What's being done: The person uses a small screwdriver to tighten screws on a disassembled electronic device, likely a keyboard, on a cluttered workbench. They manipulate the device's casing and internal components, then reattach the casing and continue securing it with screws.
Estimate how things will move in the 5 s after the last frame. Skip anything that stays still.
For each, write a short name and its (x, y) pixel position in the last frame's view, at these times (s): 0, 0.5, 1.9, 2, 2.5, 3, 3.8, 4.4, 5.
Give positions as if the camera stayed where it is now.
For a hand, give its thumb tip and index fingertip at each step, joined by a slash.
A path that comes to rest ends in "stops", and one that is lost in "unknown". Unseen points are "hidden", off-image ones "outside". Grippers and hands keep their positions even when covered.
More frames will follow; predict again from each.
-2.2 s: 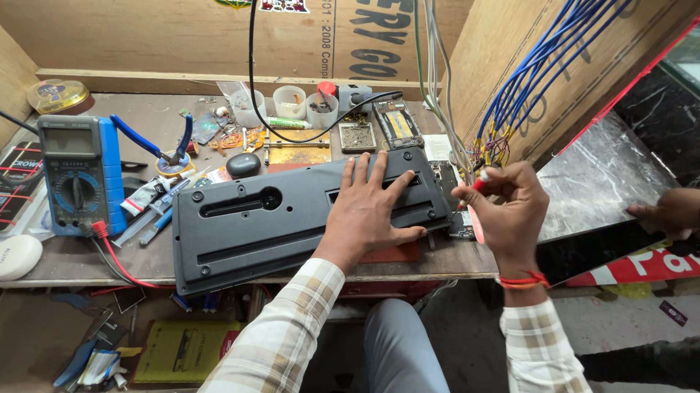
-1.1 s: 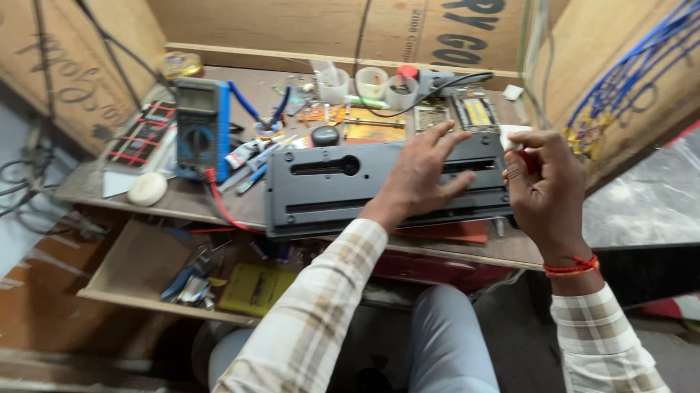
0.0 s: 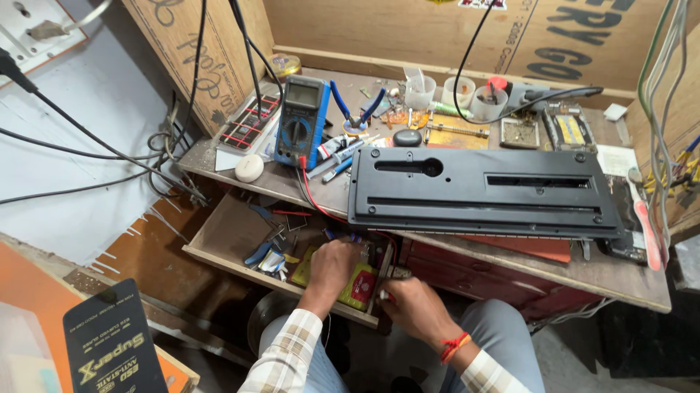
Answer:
small red and white screwdriver: (385, 297) (400, 290) (395, 266) (395, 266) (589, 243) (591, 241) (575, 223) (587, 228) (584, 232)
left hand: (357, 249)/(356, 251) (368, 252)/(367, 249) (373, 254)/(376, 261) (373, 259)/(377, 262) (461, 257)/(456, 257) (553, 221)/(562, 212) (539, 219)/(550, 211) stops
right hand: (382, 302)/(385, 296) (391, 294)/(395, 292) (385, 267)/(384, 254) (385, 266)/(383, 254) (566, 225)/(570, 219) (576, 236)/(576, 225) (565, 222)/(573, 221) (562, 227)/(567, 220) (561, 226)/(571, 223)

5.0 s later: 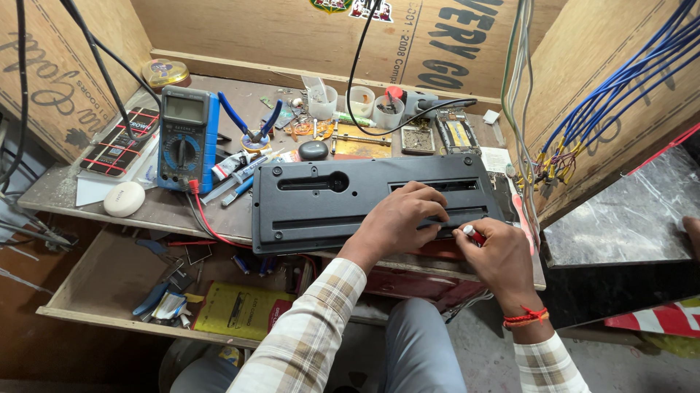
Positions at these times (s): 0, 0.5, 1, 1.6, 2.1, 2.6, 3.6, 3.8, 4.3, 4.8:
small red and white screwdriver: (475, 235) (480, 233) (473, 240) (474, 237) (477, 234) (496, 219) (487, 206) (486, 205) (474, 209) (475, 208)
right hand: (456, 231)/(464, 227) (460, 227)/(463, 226) (456, 233)/(459, 229) (456, 230)/(461, 227) (457, 231)/(460, 226) (485, 222)/(473, 219) (493, 196)/(513, 184) (488, 198)/(511, 183) (478, 205)/(496, 195) (474, 201)/(492, 195)

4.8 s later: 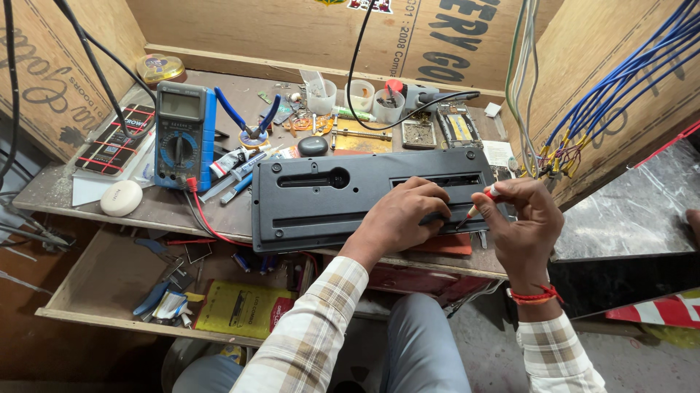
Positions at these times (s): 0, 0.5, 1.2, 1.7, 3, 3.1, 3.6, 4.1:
right hand: (479, 196)/(497, 189) (470, 203)/(492, 192) (476, 203)/(494, 194) (470, 204)/(494, 194) (469, 203)/(497, 195) (468, 201)/(495, 189) (472, 200)/(502, 201) (474, 209)/(491, 200)

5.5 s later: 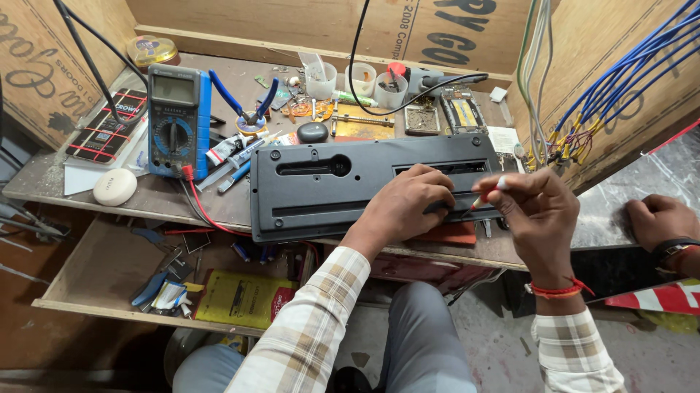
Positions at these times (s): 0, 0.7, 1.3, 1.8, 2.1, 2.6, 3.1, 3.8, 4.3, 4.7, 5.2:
small red and white screwdriver: (486, 195) (489, 190) (480, 188) (480, 190) (482, 191) (488, 192) (489, 191) (488, 191) (484, 186) (546, 179) (507, 195)
left hand: (441, 214)/(450, 206) (440, 231)/(458, 195) (442, 234)/(455, 197) (441, 233)/(454, 197) (442, 233)/(456, 195) (442, 232)/(454, 198) (445, 232)/(454, 197) (445, 232)/(455, 197) (441, 229)/(454, 195) (439, 224)/(458, 194) (437, 227)/(455, 200)
right hand: (492, 197)/(509, 190) (494, 185)/(507, 173) (482, 192)/(491, 183) (480, 190)/(497, 182) (486, 192)/(500, 184) (482, 181)/(510, 177) (477, 181)/(509, 177) (475, 183)/(508, 179) (478, 193)/(501, 175) (536, 179)/(562, 159) (511, 189)/(542, 182)

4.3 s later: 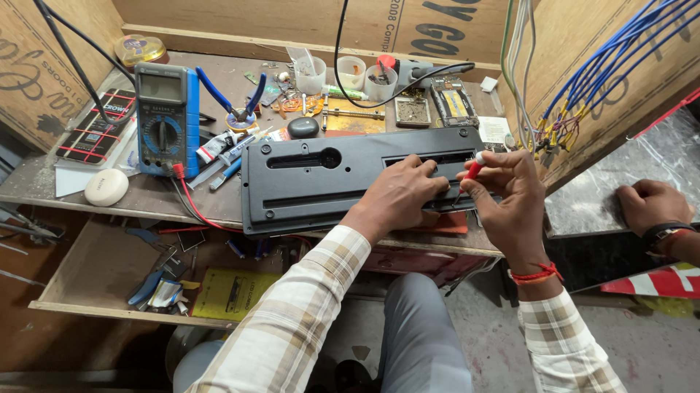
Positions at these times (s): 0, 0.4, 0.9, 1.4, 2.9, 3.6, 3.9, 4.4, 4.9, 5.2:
small red and white screwdriver: (470, 175) (531, 165) (493, 183) (490, 190) (473, 179) (511, 165) (477, 207) (475, 211) (481, 220) (472, 212)
right hand: (465, 182)/(487, 163) (521, 166)/(546, 146) (497, 177)/(527, 169) (491, 183)/(524, 179) (471, 179)/(489, 168) (508, 169)/(514, 156) (454, 205)/(462, 199) (452, 212)/(463, 205) (460, 215)/(465, 209) (451, 203)/(459, 199)

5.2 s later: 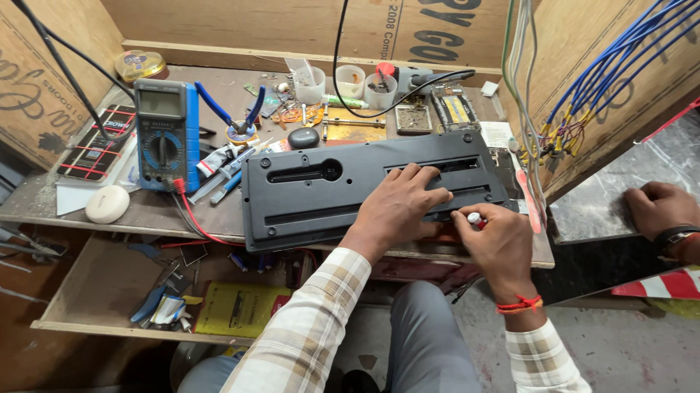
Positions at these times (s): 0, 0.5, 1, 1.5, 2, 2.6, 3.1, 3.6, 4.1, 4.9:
left hand: (431, 230)/(448, 198) (433, 229)/(449, 198) (437, 231)/(448, 197) (436, 231)/(448, 197) (436, 231)/(436, 181) (436, 227)/(437, 170) (435, 226)/(436, 171) (436, 226)/(437, 171) (435, 226)/(436, 172) (439, 211)/(438, 167)
right hand: (455, 212)/(464, 208) (458, 211)/(464, 210) (457, 213)/(468, 215) (460, 214)/(467, 213) (456, 211)/(462, 210) (458, 215)/(461, 212) (455, 215)/(464, 212) (457, 220)/(462, 212) (455, 213)/(465, 212) (470, 202)/(470, 197)

